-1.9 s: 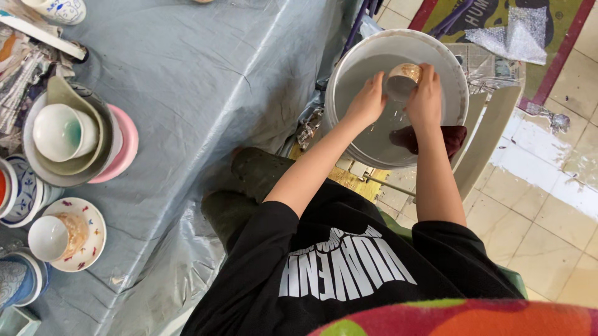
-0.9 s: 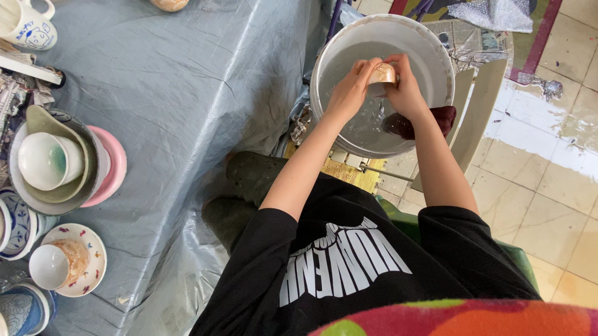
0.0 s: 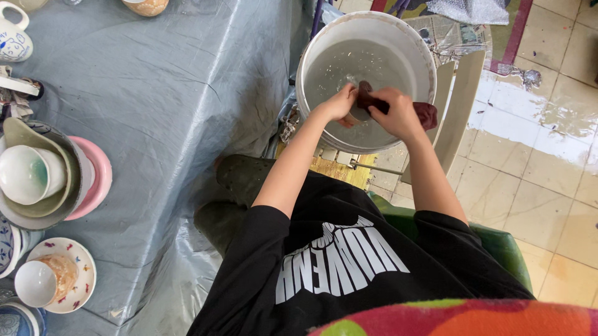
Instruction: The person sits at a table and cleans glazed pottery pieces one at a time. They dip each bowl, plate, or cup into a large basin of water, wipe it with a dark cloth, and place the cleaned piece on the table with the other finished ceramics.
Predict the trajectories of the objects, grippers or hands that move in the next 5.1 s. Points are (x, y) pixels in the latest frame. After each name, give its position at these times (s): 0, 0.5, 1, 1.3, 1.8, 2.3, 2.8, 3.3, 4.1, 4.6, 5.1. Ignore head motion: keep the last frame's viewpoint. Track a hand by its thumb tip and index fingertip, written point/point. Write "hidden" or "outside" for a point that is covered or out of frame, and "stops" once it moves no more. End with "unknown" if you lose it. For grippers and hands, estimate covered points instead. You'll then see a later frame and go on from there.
orange marbled cup: (358, 103) (365, 100) (363, 98) (361, 97) (364, 96) (388, 75) (399, 67) (377, 72) (111, 88) (54, 97) (54, 97)
orange marbled cup: (146, 7) (146, 7) (146, 7) (146, 7) (146, 7) (146, 7) (146, 7) (146, 7) (146, 7) (146, 7) outside
dark maroon cloth: (397, 105) (397, 111) (373, 111) (437, 93) (406, 113) (415, 109) stops
left hand: (359, 88)/(361, 89) (363, 85)/(363, 87) (361, 83)/(362, 84) (357, 84)/(361, 79) (351, 95)/(365, 75) (366, 84)/(369, 54) (366, 85)/(367, 57) (364, 95)/(363, 59) (105, 169)/(88, 160) (115, 176)/(102, 164) (164, 141)/(163, 132)
right hand: (372, 110)/(373, 96) (359, 113)/(355, 108) (376, 105)/(374, 101) (448, 96)/(458, 83) (410, 103)/(434, 85) (395, 79)/(402, 57) (405, 74)/(408, 62) (398, 73)/(392, 55) (137, 66)/(133, 63) (46, 43)/(56, 27) (153, 15)/(150, 10)

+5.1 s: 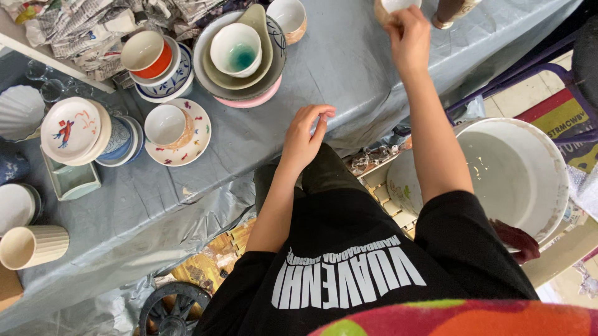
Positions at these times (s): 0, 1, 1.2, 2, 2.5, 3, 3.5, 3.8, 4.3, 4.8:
orange marbled cup: (396, 8) (503, 186) (485, 191) (500, 181) (459, 195) (499, 182) (476, 191) (475, 200) (486, 199) (481, 198)
dark maroon cloth: (514, 240) (514, 240) (514, 240) (514, 240) (514, 240) (514, 240) (507, 246) (517, 253) (496, 209) (488, 204)
left hand: (325, 117)/(331, 111) (479, 181)/(488, 158) (473, 181)/(483, 164) (462, 187)/(467, 164) (453, 187)/(452, 163) (475, 176)/(497, 158) (463, 180)/(474, 173) (470, 191)/(464, 185) (494, 182)/(487, 189) (488, 181)/(485, 180)
right hand: (388, 25)/(392, 21) (511, 198)/(518, 182) (490, 194)/(502, 184) (500, 190)/(523, 172) (465, 198)/(459, 183) (495, 186)/(510, 169) (494, 251)/(536, 241) (521, 256)/(536, 259) (485, 192)/(509, 192) (484, 197)/(493, 193)

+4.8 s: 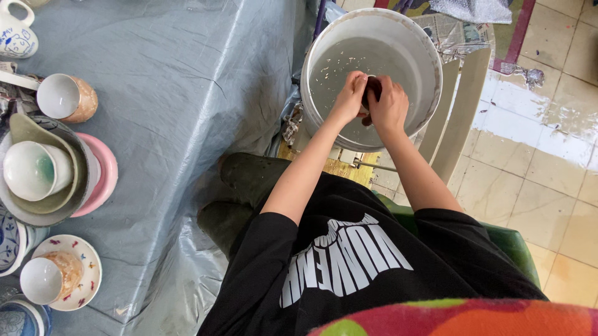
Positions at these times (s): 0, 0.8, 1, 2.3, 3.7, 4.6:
orange marbled cup: (368, 93) (360, 86) (364, 90) (380, 73) (286, 51) (26, 74)
dark maroon cloth: (372, 96) (363, 89) (368, 100) (421, 112) stops
left hand: (365, 74)/(366, 73) (355, 71)/(355, 70) (362, 75)/(360, 74) (365, 87)/(373, 53) (230, 89)/(220, 70) (133, 102)/(101, 91)
right hand: (370, 90)/(373, 81) (357, 88)/(354, 78) (364, 99)/(361, 90) (387, 74)/(388, 53) (305, 34)/(295, 27) (53, 47)/(64, 58)

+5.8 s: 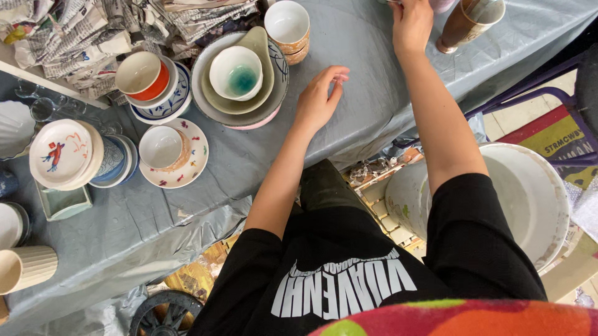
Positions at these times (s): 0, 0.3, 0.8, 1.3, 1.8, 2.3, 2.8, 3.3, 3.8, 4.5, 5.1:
dark maroon cloth: (521, 286) (521, 286) (521, 286) (521, 286) (521, 286) (521, 286) (521, 286) (521, 286) (521, 286) (521, 286) (496, 277)
multicolored striped cup: hidden (370, 21) (341, 54) (349, 64) (493, 190) (464, 211) (482, 206) (525, 210) (464, 215) (509, 209) (459, 201)
pale green patterned bowl: (392, 2) (368, 33) (344, 76) stops
left hand: (339, 83)/(344, 70) (337, 77)/(331, 54) (351, 74)/(314, 35) (362, 86)/(339, 42) (472, 215)/(498, 178) (454, 214)/(462, 190) (473, 204)/(479, 184) (454, 210)/(461, 191) (471, 207)/(454, 193) (500, 193)/(489, 201) (474, 219)/(455, 182)
right hand: (389, 1)/outside (372, 46)/(373, 41) (346, 94)/(345, 84) (406, 115)/(427, 99) (492, 199)/(519, 179) (463, 219)/(482, 199) (483, 221)/(497, 198) (521, 224)/(546, 199) (466, 217)/(467, 201) (506, 224)/(536, 205) (477, 261)/(483, 258)

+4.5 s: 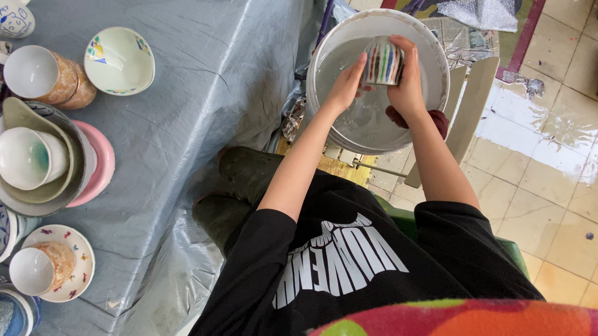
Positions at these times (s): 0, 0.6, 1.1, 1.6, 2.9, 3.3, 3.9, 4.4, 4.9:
dark maroon cloth: (429, 120) (422, 124) (422, 116) (412, 122) (434, 115) (418, 123) (425, 120) stops
multicolored striped cup: (383, 63) (356, 85) (378, 91) (370, 83) (355, 78) (367, 74) (407, 68) (384, 69) (237, 57)
left hand: (365, 55)/(372, 67) (374, 91)/(342, 71) (381, 64)/(386, 85) (376, 66)/(353, 81) (346, 57)/(351, 70) (384, 78)/(356, 55) (386, 93)/(374, 43) (365, 63)/(374, 69) (274, 79)/(196, 32)
right hand: (389, 77)/(391, 43) (404, 122)/(407, 116) (385, 102)/(386, 93) (374, 91)/(367, 85) (460, 102)/(468, 92) (455, 105)/(476, 89) (396, 78)/(419, 50) (364, 90)/(400, 47) (249, 93)/(242, 20)

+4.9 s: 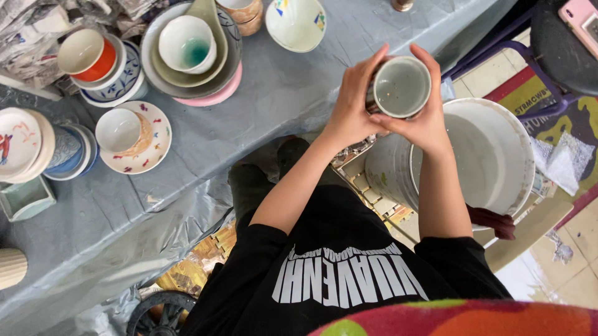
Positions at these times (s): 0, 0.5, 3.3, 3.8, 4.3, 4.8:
multicolored striped cup: (400, 88) outside (295, 25) stops
small clear glass: hidden hidden (405, 34) (453, 164) (448, 168) (416, 158)
left hand: (400, 119)/(379, 51) (292, 54)/(270, 26) (407, 50)/(409, 12) (447, 158)/(451, 153) (434, 182)/(444, 157) (414, 174)/(413, 169)
right hand: (377, 117)/(413, 62) (290, 11)/outside unknown

